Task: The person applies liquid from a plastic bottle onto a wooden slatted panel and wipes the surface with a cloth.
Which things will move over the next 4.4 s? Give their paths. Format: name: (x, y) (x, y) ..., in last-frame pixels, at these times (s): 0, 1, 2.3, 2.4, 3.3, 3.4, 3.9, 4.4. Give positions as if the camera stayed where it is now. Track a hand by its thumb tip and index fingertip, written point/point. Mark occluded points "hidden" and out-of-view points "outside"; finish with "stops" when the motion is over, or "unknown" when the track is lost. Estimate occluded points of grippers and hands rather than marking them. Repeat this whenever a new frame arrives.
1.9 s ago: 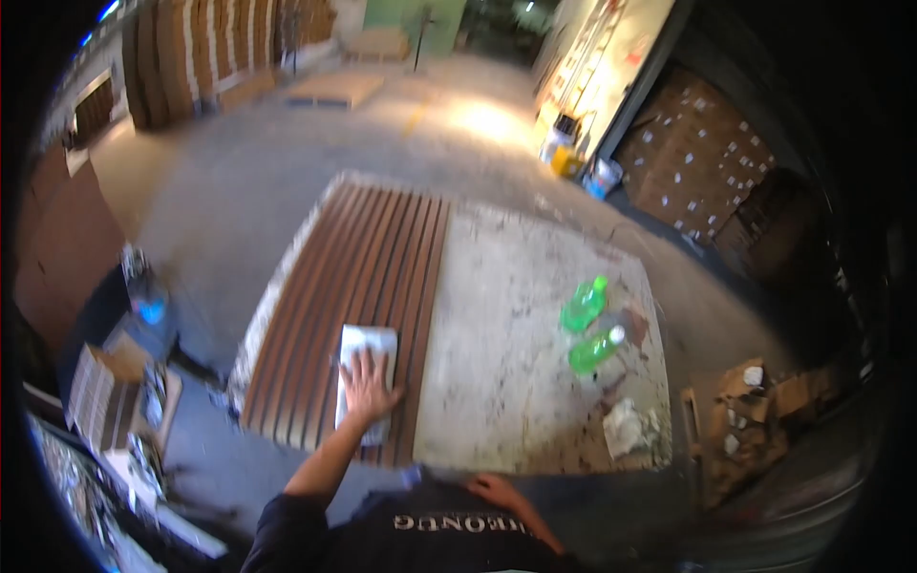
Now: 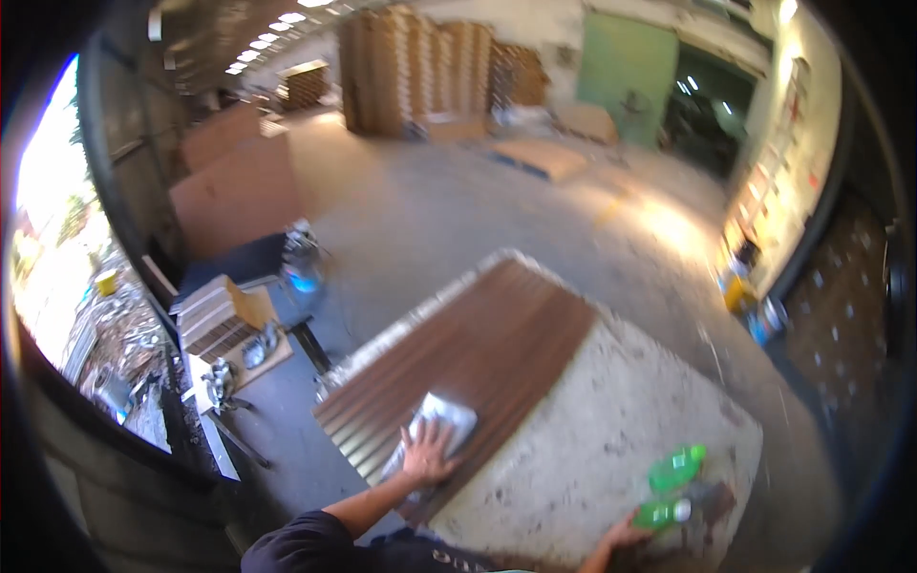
white folded cloth: (433, 437) (410, 454) (372, 467) (361, 473) (416, 455) (439, 461) (433, 439) (437, 452)
wooden slatted panel: (458, 375) (453, 382) (445, 406) stops
green bottle with white cap: (661, 513) (661, 513) (661, 513) (661, 513) (661, 513) (661, 513) (662, 497) (622, 490)
left hand: (462, 458)/(453, 422) (361, 492)/(364, 497) (392, 479)/(369, 445) (398, 482)/(392, 459) (450, 457)/(445, 442) (472, 462)/(468, 448) (460, 439)/(458, 422) (452, 448)/(458, 425)
right hand: (641, 511)/(659, 526) (470, 459)/(486, 426) (515, 502)/(519, 488) (519, 507)/(523, 494) (622, 519)/(633, 517) (637, 548)/(657, 550) (628, 505)/(660, 518) (612, 519)/(637, 513)

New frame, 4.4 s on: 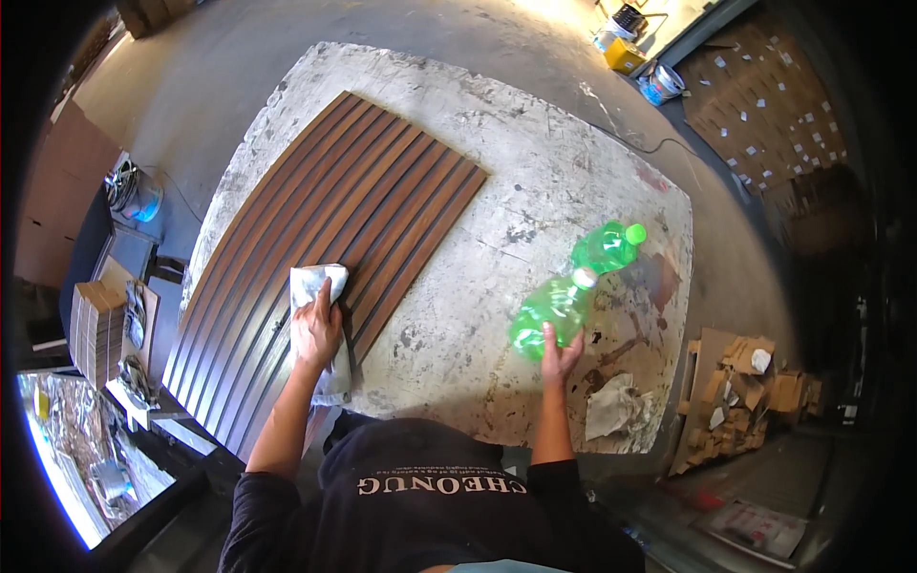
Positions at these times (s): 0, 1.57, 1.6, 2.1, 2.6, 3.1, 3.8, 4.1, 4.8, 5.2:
white folded cloth: (319, 322) (412, 221) (421, 205) (419, 213) (354, 311) (374, 279) (396, 223) (373, 236) stops
green bottle with white cap: (552, 315) (553, 159) (551, 153) (575, 149) (540, 164) (533, 142) (540, 121) (494, 140) (520, 106) (539, 110)
left hand: (333, 308)/(325, 279) (437, 214)/(449, 198) (446, 200)/(456, 185) (440, 219)/(457, 203) (384, 321)/(384, 298) (393, 267)/(403, 243) (418, 221)/(433, 200) (392, 234)/(399, 210) stops
right hand: (548, 325)/(575, 310) (523, 230)/(532, 216) (521, 228)/(531, 214) (539, 236)/(550, 222) (525, 251)/(524, 232) (525, 231)/(527, 214) (527, 223)/(530, 200) (495, 231)/(488, 209) (513, 219)/(528, 191) (526, 222)/(551, 199)

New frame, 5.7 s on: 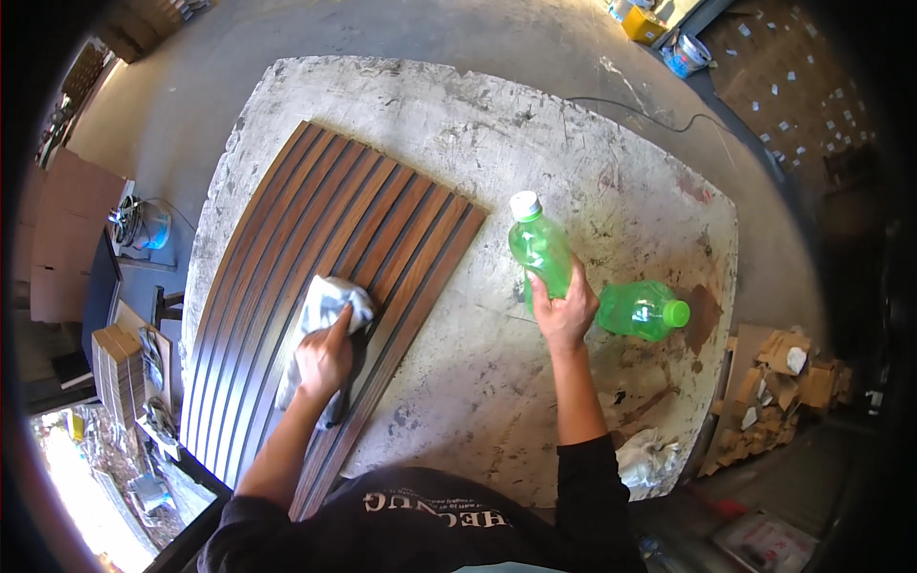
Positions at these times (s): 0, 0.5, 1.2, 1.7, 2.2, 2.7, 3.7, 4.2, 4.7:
white folded cloth: (327, 344) (331, 298) (341, 242) (266, 442) (302, 308) (333, 228) (354, 211) (379, 244) (375, 234)
green bottle with white cap: (542, 251) (543, 251) (534, 249) (416, 311) (462, 242) (494, 223) (522, 241) (529, 248) (520, 248)
left hand: (342, 328)/(349, 304) (347, 289)/(358, 257) (370, 236)/(383, 209) (278, 435)/(270, 412) (328, 303)/(332, 271) (364, 216)/(374, 193) (389, 207)/(398, 182) (410, 252)/(422, 224) (414, 231)/(417, 213)
right hand: (533, 274)/(564, 246) (533, 275)/(564, 248) (523, 270)/(555, 242) (428, 328)/(403, 285) (480, 259)/(458, 211) (488, 250)/(517, 198) (509, 257)/(556, 228) (511, 261)/(564, 236) (505, 258)/(555, 238)

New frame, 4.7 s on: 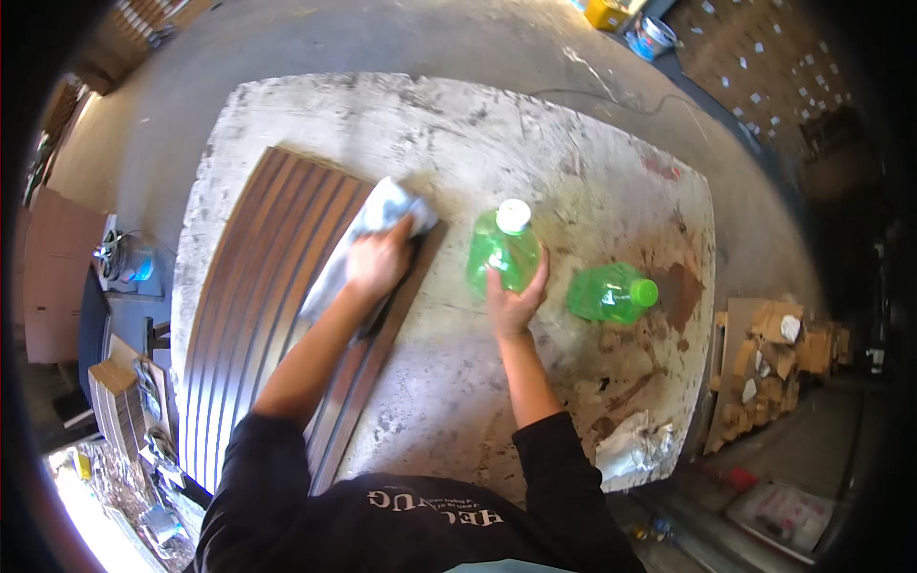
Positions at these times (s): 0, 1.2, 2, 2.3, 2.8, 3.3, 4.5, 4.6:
white folded cloth: (368, 248) (368, 322) (415, 228) (350, 376) (367, 339) (353, 328) (346, 198) (362, 218)
green bottle with white cap: (504, 254) (522, 261) (511, 253) (521, 261) (527, 252) (515, 237) (506, 269) (515, 272)
left hand: (404, 244)/(406, 226) (413, 329)/(409, 299) (464, 224)/(458, 201) (395, 377)/(390, 353) (412, 345)/(405, 320) (397, 328)/(393, 308) (375, 184)/(375, 168) (388, 205)/(391, 186)
right hand: (491, 265)/(538, 242) (513, 267)/(535, 256) (499, 254)/(521, 248) (506, 268)/(523, 255) (509, 258)/(526, 247) (497, 246)/(517, 230) (490, 277)/(512, 259) (499, 275)/(520, 260)

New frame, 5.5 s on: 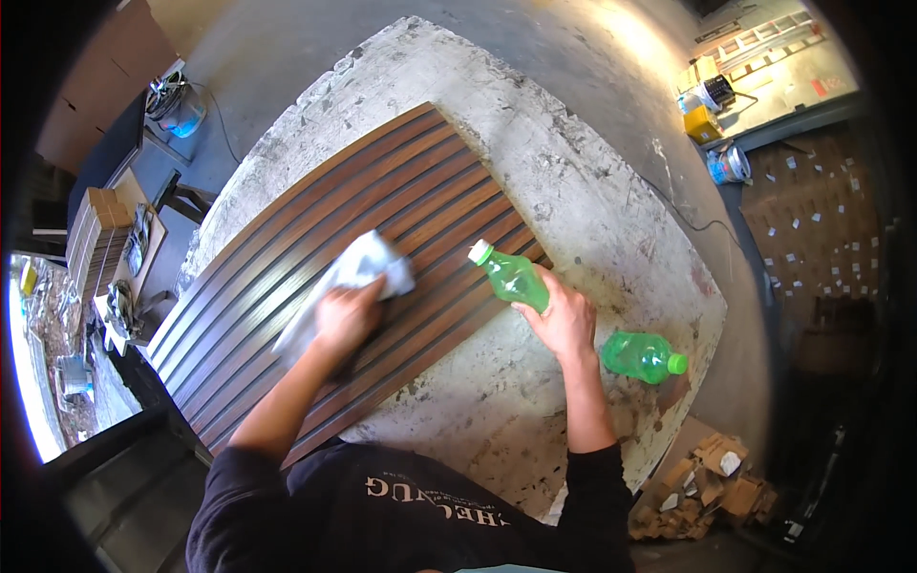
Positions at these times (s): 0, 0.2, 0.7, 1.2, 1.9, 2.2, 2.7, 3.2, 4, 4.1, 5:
white folded cloth: (347, 294) (253, 347) (353, 243) (428, 178) (373, 239) (414, 213) (421, 218) (444, 198) (375, 214) (288, 284) (271, 260)
green bottle with white cap: (517, 281) (489, 286) (540, 232) (541, 226) (550, 249) (565, 251) (582, 257) (585, 261) (591, 266) (592, 268) (426, 224)
left hand: (369, 302)/(380, 276) (262, 330)/(258, 302) (375, 251)/(389, 224) (457, 189)/(470, 176) (389, 245)/(408, 222) (440, 226)/(457, 207) (450, 231)/(463, 218) (473, 204)/(486, 186) (401, 222)/(409, 203) (308, 280)/(317, 255) (295, 261)/(295, 236)
right hand: (519, 307)/(538, 269) (507, 297)/(506, 266) (553, 252)/(552, 220) (555, 236)/(550, 212) (553, 275)/(570, 243) (557, 270)/(586, 246) (565, 271)/(602, 256) (566, 269)/(602, 261) (574, 275)/(607, 268) (575, 274)/(608, 267) (444, 245)/(444, 203)

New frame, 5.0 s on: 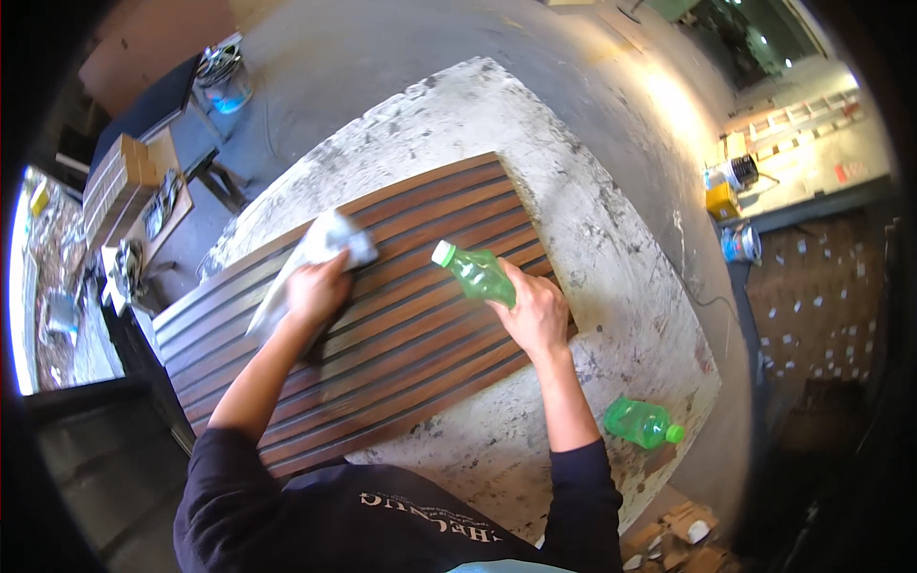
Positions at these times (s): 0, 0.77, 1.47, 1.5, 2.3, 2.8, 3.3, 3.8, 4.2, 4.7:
white folded cloth: (315, 269) (406, 226) (348, 252) (364, 243) (462, 191) (410, 202) (334, 236) (361, 211) (471, 164) (319, 227)
green bottle with white cap: (483, 276) (552, 232) (576, 259) (567, 263) (543, 286) (552, 292) (550, 290) (552, 293) (547, 291) (538, 288)
left hand: (339, 277)/(345, 252) (431, 239)/(447, 223) (385, 256)/(401, 239) (392, 253)/(408, 235) (492, 203)/(506, 191) (433, 218)/(450, 199) (357, 244)/(375, 225) (378, 222)/(394, 203) (504, 172)/(509, 165) (337, 238)/(353, 217)
right hand: (495, 299)/(505, 262) (568, 253)/(571, 221) (558, 268)/(588, 263) (553, 272)/(582, 270) (520, 284)/(552, 278) (527, 289)/(568, 284) (528, 289)/(556, 284) (531, 293)/(560, 286) (522, 289)/(558, 281) (517, 290)/(544, 282)

